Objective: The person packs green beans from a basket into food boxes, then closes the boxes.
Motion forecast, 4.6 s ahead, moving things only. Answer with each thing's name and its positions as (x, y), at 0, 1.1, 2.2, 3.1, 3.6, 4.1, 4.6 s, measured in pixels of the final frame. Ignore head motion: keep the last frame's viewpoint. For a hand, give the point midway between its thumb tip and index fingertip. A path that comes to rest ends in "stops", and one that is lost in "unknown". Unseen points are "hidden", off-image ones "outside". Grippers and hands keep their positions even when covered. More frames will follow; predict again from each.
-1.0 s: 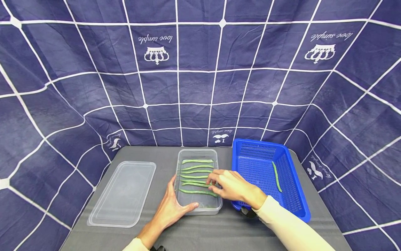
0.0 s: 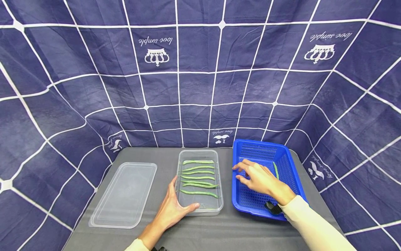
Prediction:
green bean: (277, 174) (277, 174) (266, 179) (262, 176) (258, 179) stops
right hand: (234, 176) (258, 168) (264, 177) (260, 174) (255, 177) (256, 182) (259, 181)

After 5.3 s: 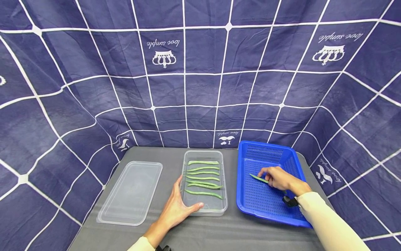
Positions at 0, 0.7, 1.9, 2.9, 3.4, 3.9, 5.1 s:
green bean: (265, 181) (264, 177) (248, 172) (226, 177) (216, 181) (208, 184) (202, 199)
right hand: (265, 182) (264, 179) (246, 174) (225, 179) (215, 183) (208, 187) (200, 192)

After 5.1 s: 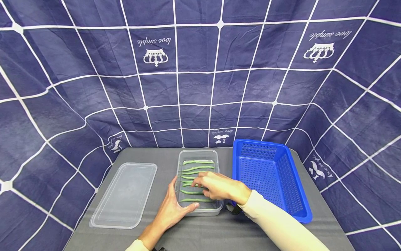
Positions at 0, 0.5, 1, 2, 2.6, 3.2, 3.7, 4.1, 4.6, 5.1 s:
clear plastic lid: (125, 195) (125, 195) (125, 195) (125, 195) (125, 195) (127, 194) (126, 194) (127, 193) (132, 181) (138, 168)
left hand: (184, 192) (184, 192) (183, 191) (138, 175) (116, 177) (112, 183) (109, 184) (108, 182) (108, 171) (110, 161)
right hand: (195, 192) (195, 192) (190, 186) (159, 188) (143, 193) (137, 205) (136, 202) (137, 200) (144, 191) (157, 177)

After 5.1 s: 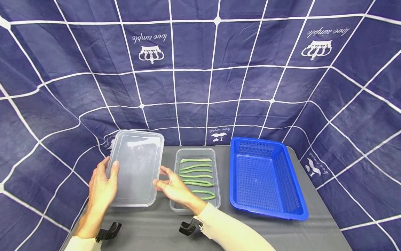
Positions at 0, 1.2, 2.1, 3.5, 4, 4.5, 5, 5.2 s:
clear plastic lid: (134, 168) (163, 137) (185, 143) (195, 170) (195, 173) (195, 176) stops
left hand: (105, 161) (133, 143) (157, 153) (174, 184) (176, 190) stops
right hand: (153, 176) (189, 142) (215, 145) (214, 173) (213, 176) (214, 180) (213, 183) (213, 183)

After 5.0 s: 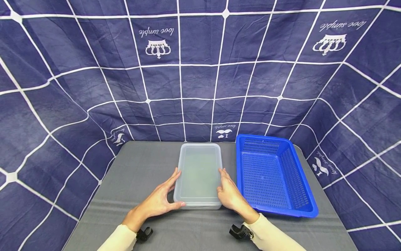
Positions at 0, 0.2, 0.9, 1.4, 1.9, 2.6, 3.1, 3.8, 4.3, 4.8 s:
left hand: (180, 190) (180, 188) (187, 162) (188, 156) unknown
right hand: (218, 179) (218, 180) (212, 156) (208, 151) (208, 152) (209, 151) (210, 152) (210, 165) (210, 175) (209, 179)

